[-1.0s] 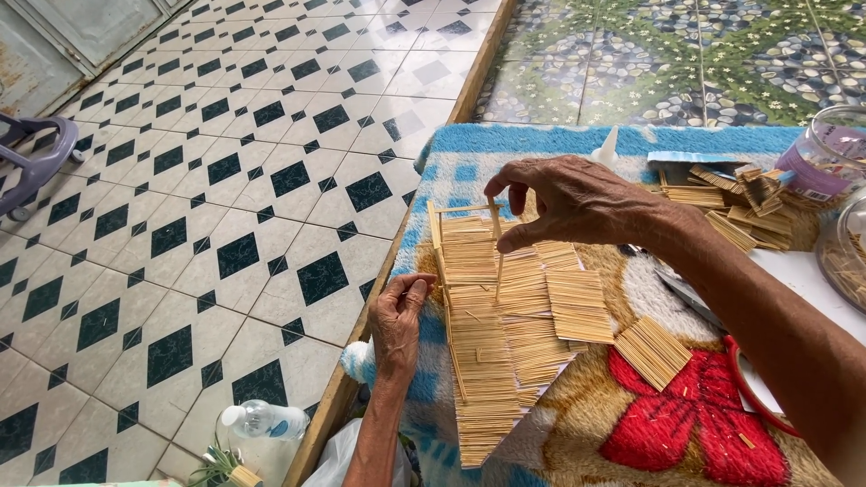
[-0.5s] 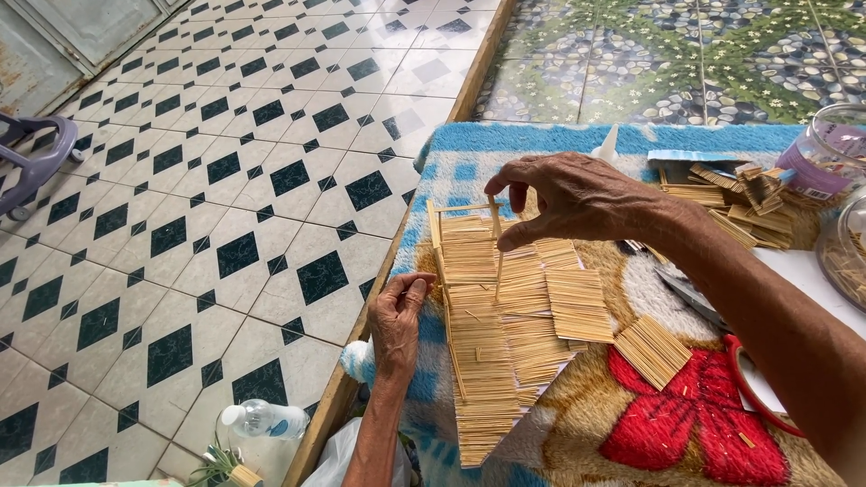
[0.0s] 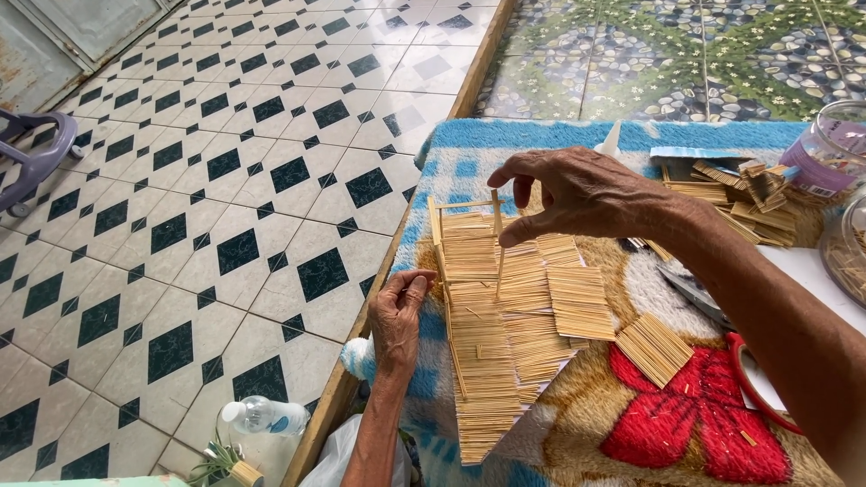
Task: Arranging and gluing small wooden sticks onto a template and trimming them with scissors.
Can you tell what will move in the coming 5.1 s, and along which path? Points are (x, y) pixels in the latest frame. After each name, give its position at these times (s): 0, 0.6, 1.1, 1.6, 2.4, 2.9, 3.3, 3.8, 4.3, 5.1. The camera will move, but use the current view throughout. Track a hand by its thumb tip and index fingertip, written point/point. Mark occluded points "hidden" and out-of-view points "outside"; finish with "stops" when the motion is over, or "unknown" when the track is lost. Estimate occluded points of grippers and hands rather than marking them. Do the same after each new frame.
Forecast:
left hand: (422, 275)/(434, 273) (422, 276)/(435, 273) (427, 281)/(435, 275) (427, 280)/(434, 274) (381, 259)/(389, 241) (371, 197)/(370, 186) (377, 192)/(376, 184) stops
right hand: (499, 248)/(503, 191) (547, 201)/(516, 201) (535, 206)/(510, 217) (535, 204)/(511, 216) (542, 205)/(510, 217) (532, 208)/(500, 218) (519, 222)/(495, 217) (516, 234)/(490, 220) (518, 245)/(490, 229) (512, 233)/(492, 225)

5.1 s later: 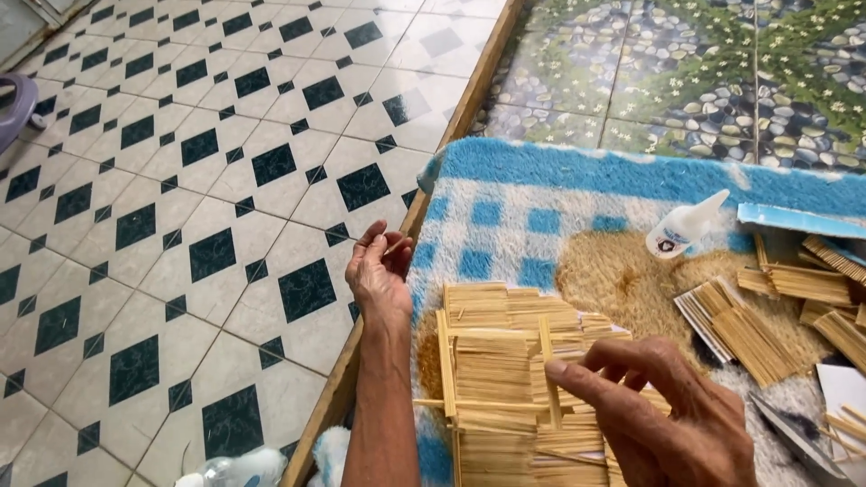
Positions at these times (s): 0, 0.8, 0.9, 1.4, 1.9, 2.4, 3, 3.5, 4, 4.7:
right hand: (586, 391)/(556, 378) (592, 392)/(563, 372) (596, 393)/(563, 372) (596, 388)/(563, 371) (595, 383)/(571, 372) (590, 376)/(566, 368) (587, 368)/(562, 364) (587, 363)/(562, 361) (590, 368)/(562, 360) (590, 371)/(566, 363)

